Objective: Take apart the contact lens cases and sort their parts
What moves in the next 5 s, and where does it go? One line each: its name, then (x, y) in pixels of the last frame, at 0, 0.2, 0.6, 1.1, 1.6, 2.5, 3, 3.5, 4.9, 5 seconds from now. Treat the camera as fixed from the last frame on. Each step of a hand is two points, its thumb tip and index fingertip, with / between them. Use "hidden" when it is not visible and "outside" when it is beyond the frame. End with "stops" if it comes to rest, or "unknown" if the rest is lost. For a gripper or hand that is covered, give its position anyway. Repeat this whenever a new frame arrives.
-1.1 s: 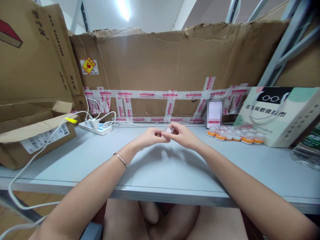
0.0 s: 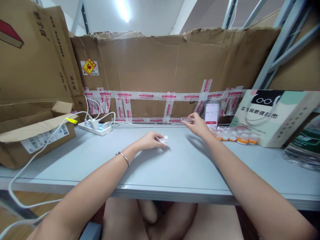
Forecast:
orange lens case base: (163, 143) (163, 144) (163, 143) (163, 143) (161, 142) (164, 148) (162, 155) stops
white plastic ring insert: (163, 141) (163, 142) (163, 141) (163, 141) (161, 141) (164, 145) (162, 152) stops
small white lens holder piece: (166, 137) (165, 138) (165, 137) (164, 138) (163, 137) (167, 123) (166, 124) (167, 123) (167, 129) (166, 130)
left hand: (167, 146)/(166, 141) (167, 147)/(164, 143) (167, 146)/(163, 142) (168, 146)/(163, 142) (168, 146)/(161, 143) (167, 151)/(165, 145) (162, 150)/(161, 136) (167, 128)/(169, 124) (164, 130)/(166, 129) (165, 131)/(166, 130)
right hand: (183, 122)/(187, 118) (188, 126)/(189, 121) (185, 127)/(187, 123) (185, 122)/(190, 118) (161, 140)/(162, 138) (166, 123)/(162, 119) (168, 125)/(167, 120) (169, 127)/(172, 123) (165, 129)/(161, 130) (166, 130)/(161, 131)

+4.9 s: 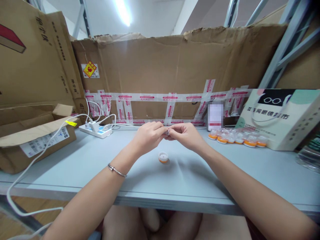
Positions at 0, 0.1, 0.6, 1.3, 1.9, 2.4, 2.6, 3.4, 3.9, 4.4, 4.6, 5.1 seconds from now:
small white lens holder piece: (169, 133) (168, 133) (169, 133) (167, 133) (171, 130) (179, 133) (178, 133) (175, 135) stops
small white lens holder piece: hidden hidden hidden (165, 132) (161, 124) (158, 124) (159, 125) (165, 125) (166, 127) (165, 129) stops
left hand: (166, 133)/(167, 132) (166, 134)/(167, 133) (167, 135)/(168, 134) (166, 135)/(169, 132) (163, 127)/(162, 127) (160, 127)/(160, 124) (161, 128)/(162, 126) (165, 127)/(167, 123) (166, 129)/(167, 127) (166, 131)/(165, 130) (165, 132)/(164, 131) (164, 132)/(163, 133)
right hand: (166, 132)/(162, 133) (168, 133)/(162, 134) (166, 133)/(163, 134) (165, 133)/(167, 133) (170, 129)/(173, 130) (178, 135)/(179, 134) (178, 134)/(179, 134) (169, 124)/(167, 123) (168, 127)/(167, 128) (168, 127)/(166, 128) stops

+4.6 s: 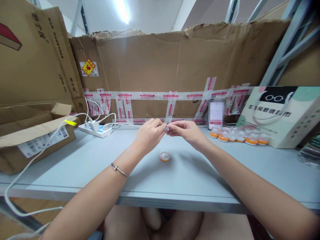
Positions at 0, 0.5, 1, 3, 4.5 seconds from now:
small white lens holder piece: (167, 128) (169, 129) (169, 131) (195, 132) (193, 134)
left hand: (166, 130)/(165, 130) (165, 130)/(164, 132) (167, 132)/(165, 134) (165, 132)/(166, 130) (165, 161)/(162, 152)
right hand: (168, 126)/(166, 129) (168, 127)/(166, 129) (169, 128)/(168, 130) (190, 130)/(192, 130) (167, 162)/(165, 153)

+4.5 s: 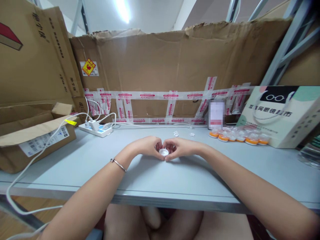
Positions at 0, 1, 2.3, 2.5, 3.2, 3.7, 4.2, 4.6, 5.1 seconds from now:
white plastic ring insert: (164, 152) (164, 152) (155, 136) stops
left hand: (165, 161)/(162, 151) (163, 160)/(161, 155) (156, 137)/(154, 135) (157, 137)/(154, 132) (155, 138)/(155, 136) (162, 152)/(163, 152) (161, 151)/(164, 153) (162, 151)/(163, 152) (140, 138)/(142, 139)

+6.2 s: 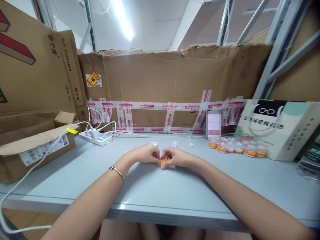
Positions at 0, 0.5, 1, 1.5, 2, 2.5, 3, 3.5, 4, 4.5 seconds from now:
orange lens case base: (163, 162) (163, 162) (162, 162) (162, 162) (163, 162) (162, 161) (159, 158) stops
left hand: (163, 167)/(159, 163) (163, 166)/(158, 164) (162, 170)/(158, 165) (162, 166)/(158, 163) (161, 166)/(157, 164) (158, 163)/(157, 162) (120, 146)/(122, 147) (122, 152)/(123, 153) (142, 147)/(144, 147) (157, 154)/(157, 154)
right hand: (163, 171)/(163, 161) (162, 173)/(165, 160) (162, 172)/(165, 160) (162, 172)/(163, 162) (162, 171)/(164, 160) (161, 170)/(164, 160) (159, 163)/(160, 157) (158, 160)/(160, 155) (158, 160)/(159, 154) (157, 159)/(157, 156)

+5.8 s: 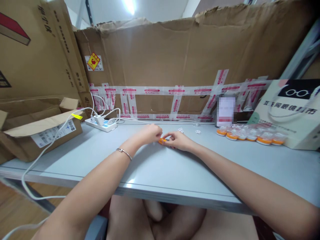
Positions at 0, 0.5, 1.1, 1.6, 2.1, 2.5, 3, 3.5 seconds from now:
orange lens case base: (162, 141) (162, 141) (162, 141) (162, 136) (140, 129) (140, 129) (139, 129) hidden
small white disc: hidden hidden hidden hidden (162, 142) (162, 142) (165, 142) (153, 127)
left hand: (157, 136)/(157, 137) (118, 134)/(119, 136) (124, 131)/(125, 132) (159, 136)/(161, 137) (140, 131)/(138, 131) (147, 130)/(147, 132) (163, 145)/(167, 145) (149, 129)/(152, 130)
right hand: (162, 144)/(163, 141) (163, 145)/(163, 141) (162, 144)/(163, 141) (162, 138)/(163, 136) (165, 134)/(165, 134) (176, 122)/(176, 124) (220, 119)/(223, 117) (220, 128)/(218, 124)

